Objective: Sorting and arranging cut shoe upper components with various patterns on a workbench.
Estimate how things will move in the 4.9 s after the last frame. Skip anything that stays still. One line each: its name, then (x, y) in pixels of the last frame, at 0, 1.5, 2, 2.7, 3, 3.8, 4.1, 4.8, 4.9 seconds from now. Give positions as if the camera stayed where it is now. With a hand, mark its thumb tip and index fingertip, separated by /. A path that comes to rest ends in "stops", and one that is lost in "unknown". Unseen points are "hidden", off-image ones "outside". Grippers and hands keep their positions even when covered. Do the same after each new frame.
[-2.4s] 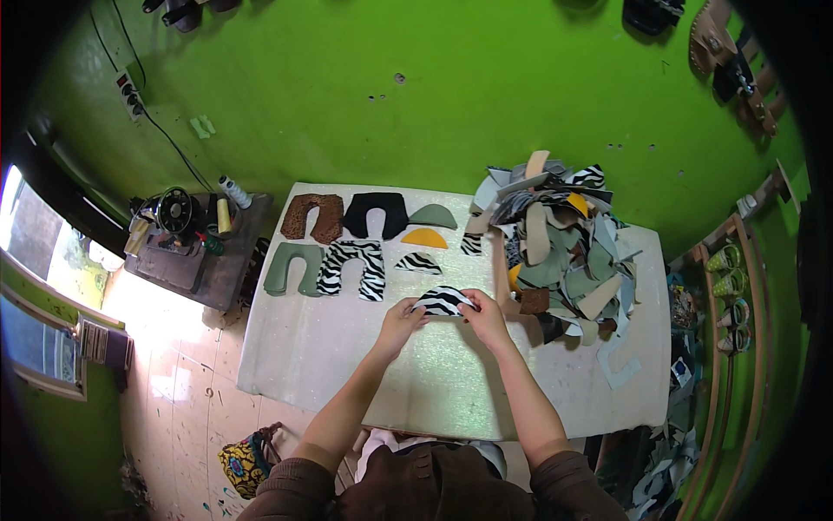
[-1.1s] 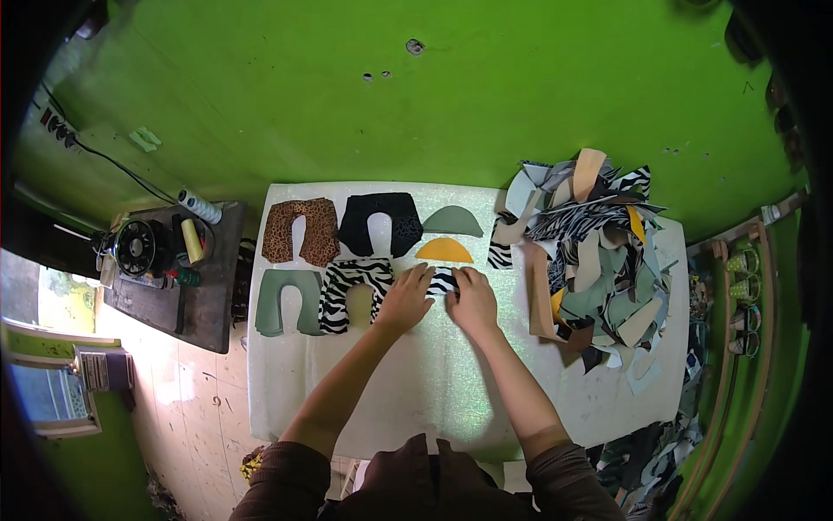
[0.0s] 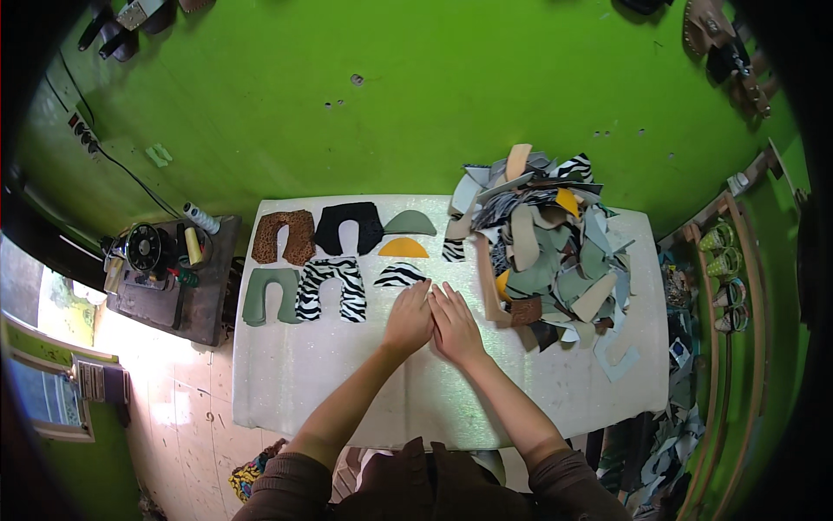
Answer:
leopard-print U-shaped piece: (525, 311) (510, 338) (508, 325) (504, 302) (494, 315) (484, 295) (515, 315) (490, 335) (489, 331)
leopard-print U-shaped piece: hidden hidden hidden hidden hidden (551, 287) (552, 301) (527, 307) (529, 306)
left hand: (435, 308)/(434, 290) (521, 322)/(508, 295) (503, 327)/(496, 322) (491, 289)/(493, 296) (492, 289)/(497, 284) (501, 282)/(486, 260) (532, 314)/(522, 280) (503, 310)/(510, 301) (496, 303)/(504, 297)
right hand: (437, 319)/(434, 294) (533, 289)/(527, 292) (530, 347)/(534, 341) (551, 294)/(545, 290) (564, 253)/(568, 242) (572, 260)/(568, 250) (559, 276)/(552, 274) (574, 272)/(575, 263) (561, 283)/(557, 282)

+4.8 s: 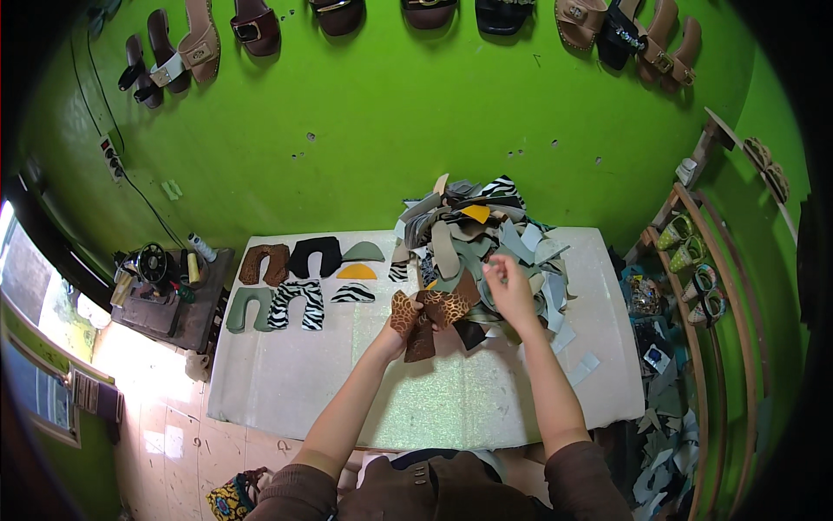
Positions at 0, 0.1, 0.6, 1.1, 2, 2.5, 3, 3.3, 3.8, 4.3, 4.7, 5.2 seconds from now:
leopard-print U-shaped piece: (416, 331) (418, 329) (422, 335) (413, 347) (407, 351) (412, 340) (421, 339) (425, 330) (430, 320) (402, 323) (354, 326) (288, 322)
leopard-print U-shaped piece: (448, 305) (452, 305) (445, 306) (437, 342) (437, 339) (474, 330) (446, 328) (447, 333) (440, 321) (404, 323) (357, 326) (288, 322)
left hand: (423, 305)/(433, 301) (419, 301)/(430, 299) (431, 312)/(438, 311) (438, 326)/(443, 330) (434, 326)/(443, 321) (427, 322)/(436, 319) (430, 310)/(444, 319) (434, 320)/(440, 327) (414, 305)/(422, 314) (380, 323)/(388, 326) (335, 337)/(344, 338) (273, 330)/(280, 332)
right hand: (486, 268)/(492, 263) (476, 279)/(481, 284) (440, 315)/(441, 316) (457, 307)/(449, 300) (449, 324)/(439, 318) (481, 303)/(477, 300) (443, 321)/(456, 326) (442, 320)/(451, 310) (450, 324)/(444, 320) (429, 314)/(426, 315) (381, 314)/(383, 317) (307, 323)/(307, 322)

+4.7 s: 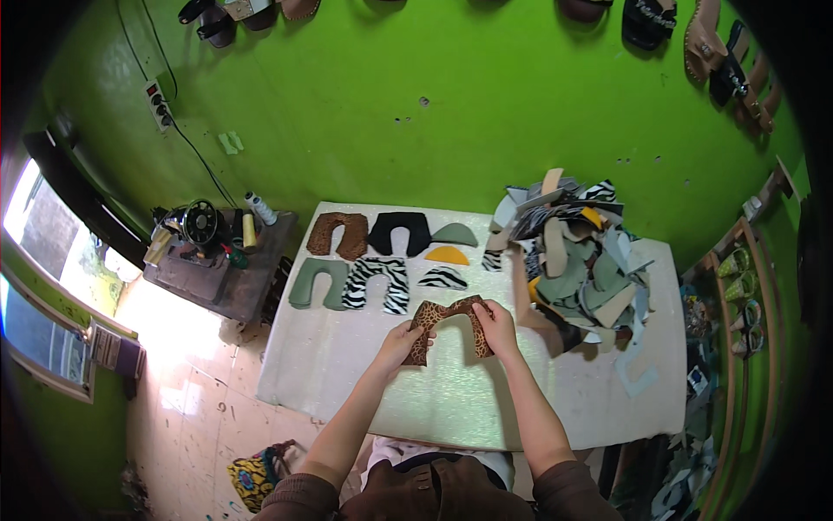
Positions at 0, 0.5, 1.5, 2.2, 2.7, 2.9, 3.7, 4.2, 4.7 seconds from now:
leopard-print U-shaped piece: (446, 317) (362, 302) (339, 231) stops
leopard-print U-shaped piece: (449, 317) (362, 302) (339, 231) stops
left hand: (421, 326)/(430, 327) (340, 309)/(348, 312) (319, 240)/(317, 231) (342, 236)/(342, 220) (349, 268)/(348, 246) (367, 281)/(367, 261) (505, 308)/(497, 303) (543, 270)/(528, 263) (546, 261)/(541, 267)
right hand: (475, 305)/(473, 308) (385, 306)/(384, 304) (362, 232)/(369, 226) (343, 236)/(347, 219) (350, 268)/(353, 243) (370, 280)/(375, 256) (518, 310)/(518, 298) (563, 269)/(570, 255) (564, 268)/(565, 270)

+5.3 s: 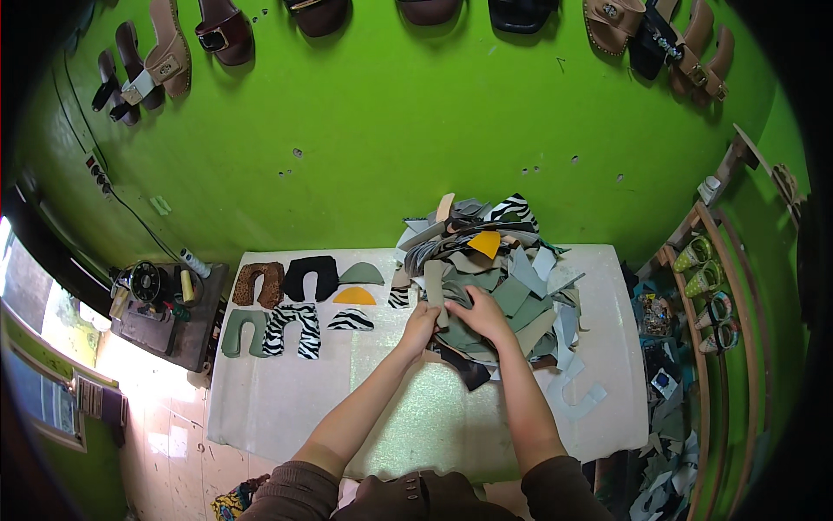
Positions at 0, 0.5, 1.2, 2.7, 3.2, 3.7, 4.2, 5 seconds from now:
bunch of green U-shaped pieces: (469, 306) (489, 304) (480, 306) (494, 307) (450, 322) (433, 301) (396, 321) (269, 345)
left hand: (439, 305)/(442, 306) (439, 306)/(439, 312) (455, 309)/(451, 292) (485, 295)/(469, 253) (445, 300)/(453, 307) (392, 304)/(420, 298) (360, 318)/(388, 310) (246, 346)/(257, 340)
right hand: (452, 300)/(462, 292) (495, 287)/(490, 273) (491, 292)/(481, 280) (506, 270)/(507, 260) (483, 310)/(468, 286) (480, 319)/(465, 290) (437, 322)/(418, 306) (288, 348)/(283, 344)

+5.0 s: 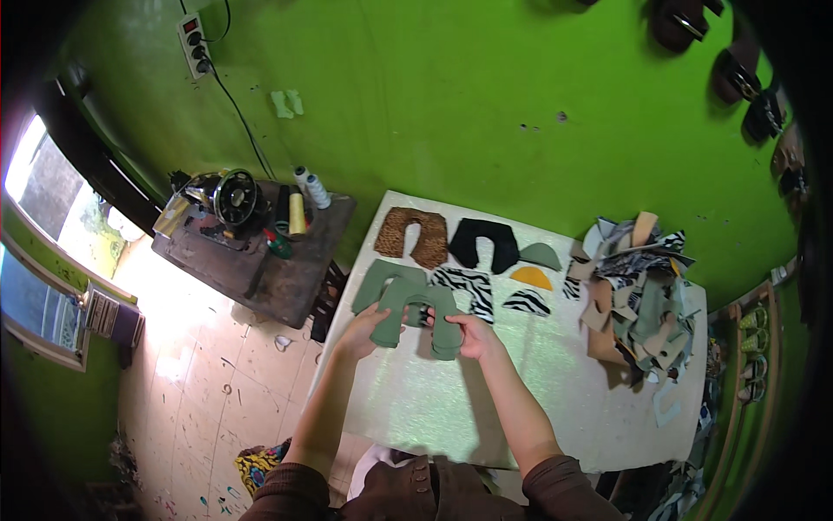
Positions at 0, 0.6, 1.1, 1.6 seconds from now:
bunch of green U-shaped pieces: (419, 310) (395, 287) stops
left hand: (389, 308)/(400, 300) (365, 288)/(364, 273) (388, 295)/(379, 267) (378, 295)/(376, 270)
right hand: (447, 318)/(434, 310) (424, 294)/(426, 281) (407, 298)/(413, 276) (409, 289)/(422, 267)

